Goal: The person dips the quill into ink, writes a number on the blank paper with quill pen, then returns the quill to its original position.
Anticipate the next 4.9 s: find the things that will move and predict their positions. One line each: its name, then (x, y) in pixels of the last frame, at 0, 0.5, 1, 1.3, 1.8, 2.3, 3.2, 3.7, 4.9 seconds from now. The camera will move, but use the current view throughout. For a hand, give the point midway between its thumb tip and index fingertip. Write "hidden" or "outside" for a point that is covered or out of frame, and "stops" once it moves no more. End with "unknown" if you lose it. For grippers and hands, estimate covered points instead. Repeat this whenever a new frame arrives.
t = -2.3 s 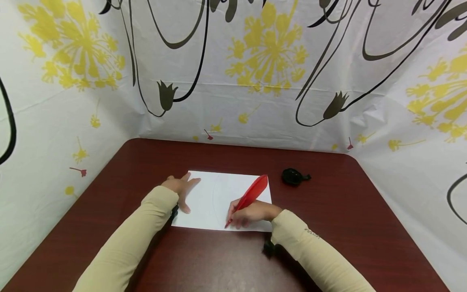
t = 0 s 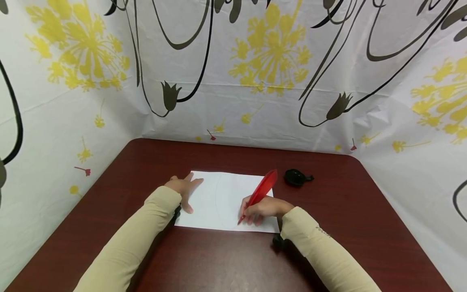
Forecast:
red feather quill pen: (260, 193) (261, 193) (262, 192) (263, 191) (261, 188) (259, 185) (257, 181) (256, 179) (254, 177)
right hand: (246, 215) (247, 214) (247, 214) (249, 211) (249, 209) (248, 205) (246, 199) (245, 196) (242, 192)

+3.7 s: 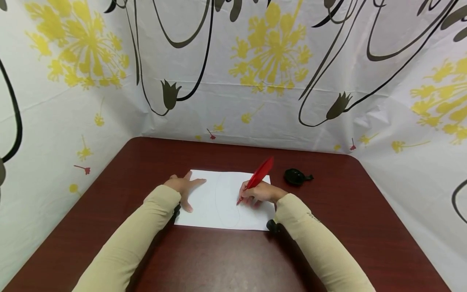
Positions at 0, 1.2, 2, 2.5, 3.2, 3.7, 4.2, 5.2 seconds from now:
red feather quill pen: (256, 178) (254, 176) (251, 176) (248, 177) (248, 178) (247, 179) (244, 179) (242, 182)
right hand: (245, 196) (242, 191) (239, 190) (234, 191) (234, 191) (232, 192) (229, 193) (227, 197)

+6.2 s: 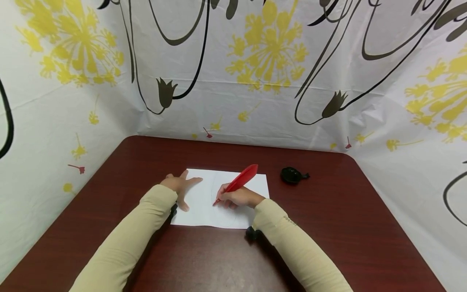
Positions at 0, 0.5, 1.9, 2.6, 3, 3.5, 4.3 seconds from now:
red feather quill pen: (237, 183) (236, 183) (257, 180) (280, 177) (293, 177) (310, 181) (313, 188)
right hand: (222, 199) (222, 199) (241, 189) (263, 181) (278, 175) (295, 174) (309, 176)

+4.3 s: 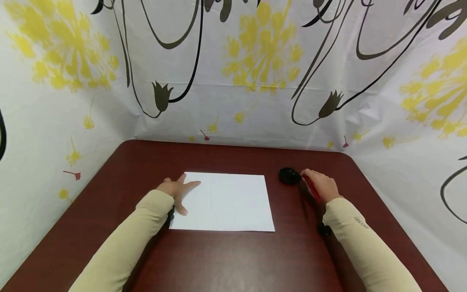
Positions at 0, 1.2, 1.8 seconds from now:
red feather quill pen: (312, 188) (308, 201) (307, 201)

